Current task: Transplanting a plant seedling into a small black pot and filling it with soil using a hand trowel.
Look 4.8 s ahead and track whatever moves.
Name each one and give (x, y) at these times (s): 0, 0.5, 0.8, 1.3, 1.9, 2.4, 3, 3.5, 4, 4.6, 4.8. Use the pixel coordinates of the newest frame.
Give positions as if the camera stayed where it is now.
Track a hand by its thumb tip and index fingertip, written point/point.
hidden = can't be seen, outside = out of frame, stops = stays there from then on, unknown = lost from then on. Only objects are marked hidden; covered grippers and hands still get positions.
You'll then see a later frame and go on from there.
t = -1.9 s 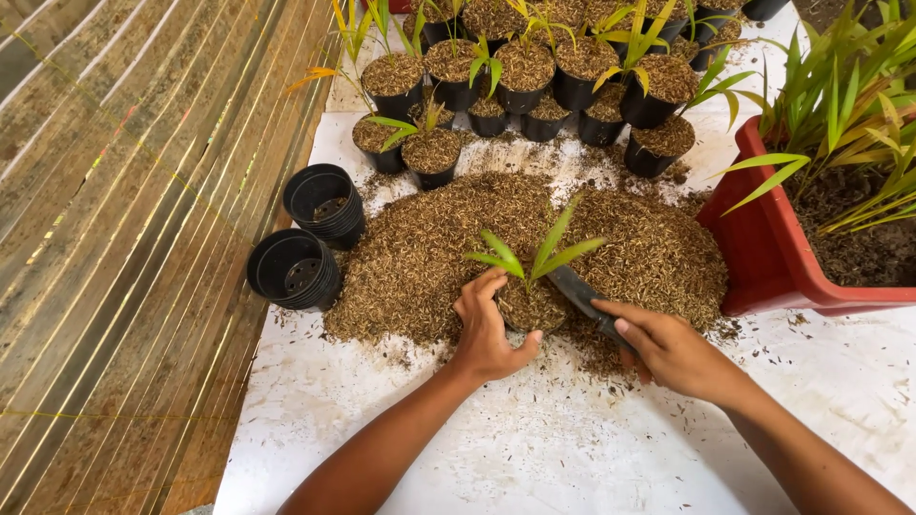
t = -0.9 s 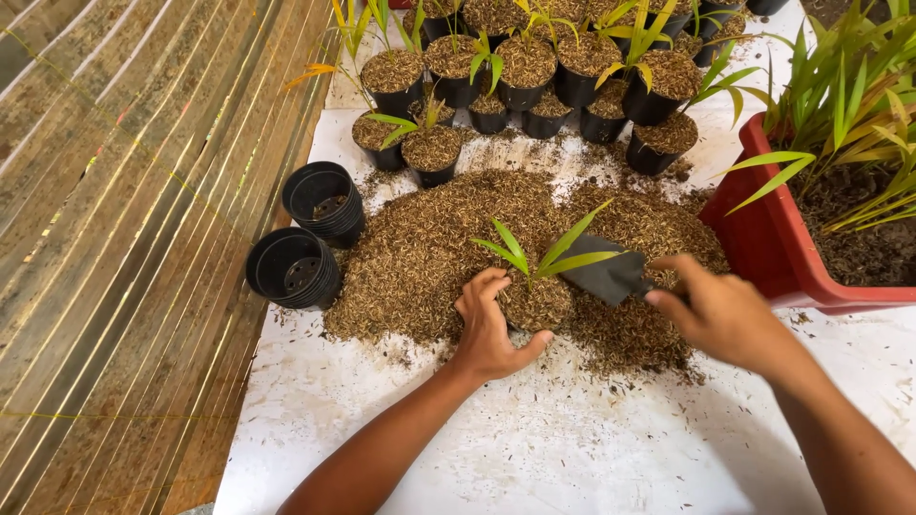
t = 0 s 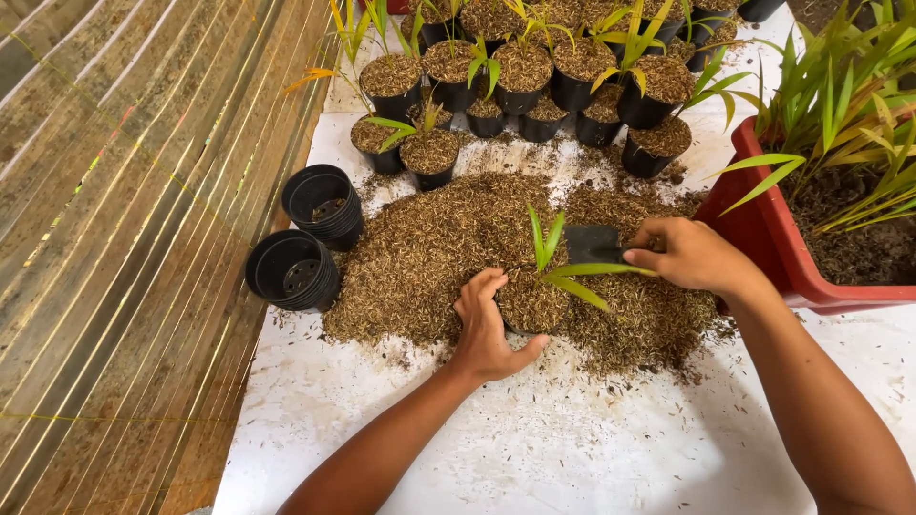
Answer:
black hand trowel: (614, 249) (625, 262) (632, 263) (600, 312) (593, 302) (599, 304) (616, 250) (613, 250) (625, 255) (592, 309) (591, 306)
right hand: (638, 258)/(638, 259) (643, 280)/(645, 269) (655, 283)/(644, 264) (623, 347)/(605, 325) (626, 330)/(606, 313) (619, 335)/(606, 310) (625, 260)/(635, 269) (632, 257)/(631, 253) (650, 271)/(654, 258) (614, 341)/(598, 318) (629, 333)/(606, 315)

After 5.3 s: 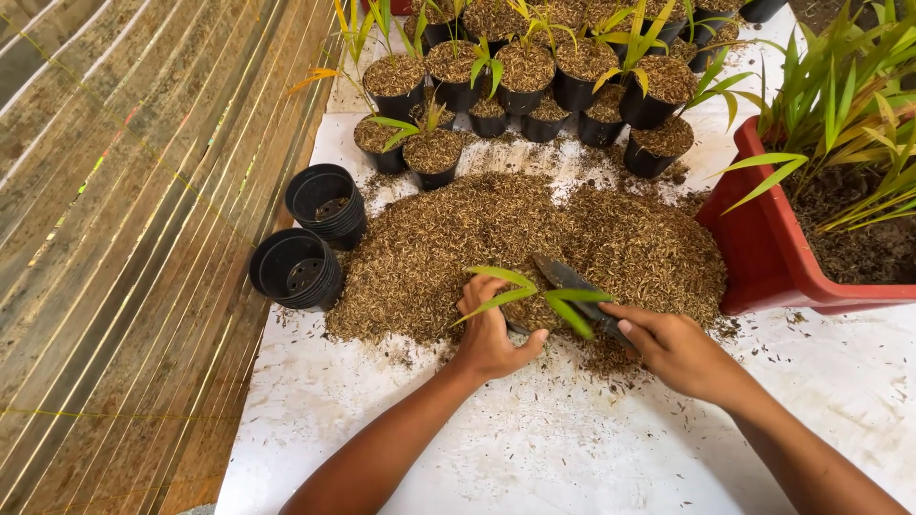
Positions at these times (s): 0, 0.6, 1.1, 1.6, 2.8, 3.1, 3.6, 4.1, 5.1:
black hand trowel: (591, 302) (590, 300) (594, 301) (591, 303) (593, 299) (591, 290) (619, 283) (648, 279) (641, 276)
left hand: (540, 332)/(511, 282) (528, 338)/(510, 280) (525, 335)/(509, 270) (526, 333)/(506, 276) (543, 333)/(504, 271) (521, 334)/(502, 262) (518, 323)/(504, 269) (501, 305)/(502, 292) (466, 267)/(456, 226)
right hand: (630, 329)/(608, 312) (628, 326)/(605, 308) (624, 324)/(605, 308) (615, 329)/(607, 324) (617, 321)/(612, 320) (615, 323)/(603, 323) (643, 280)/(618, 281) (636, 307)/(666, 294) (509, 351)/(545, 257)

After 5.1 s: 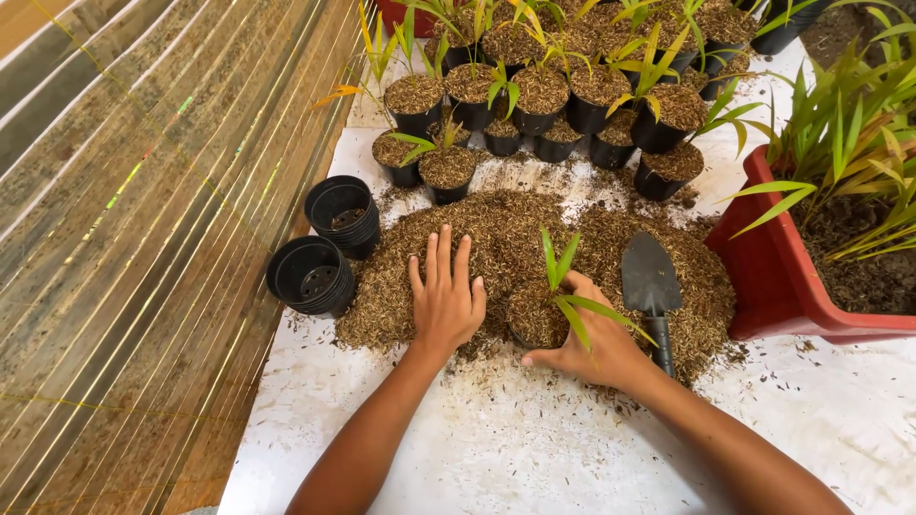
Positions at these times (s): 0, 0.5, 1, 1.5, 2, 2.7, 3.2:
small black pot with seedling: (538, 316) (537, 315) (548, 283) (521, 181) (497, 156) (499, 163) (496, 164)
right hand: (515, 364)/(553, 273) (523, 351)/(553, 273) (533, 320)/(566, 238) (505, 203)/(543, 133) (482, 179)/(509, 124) (486, 189)/(515, 143) (477, 188)/(511, 141)

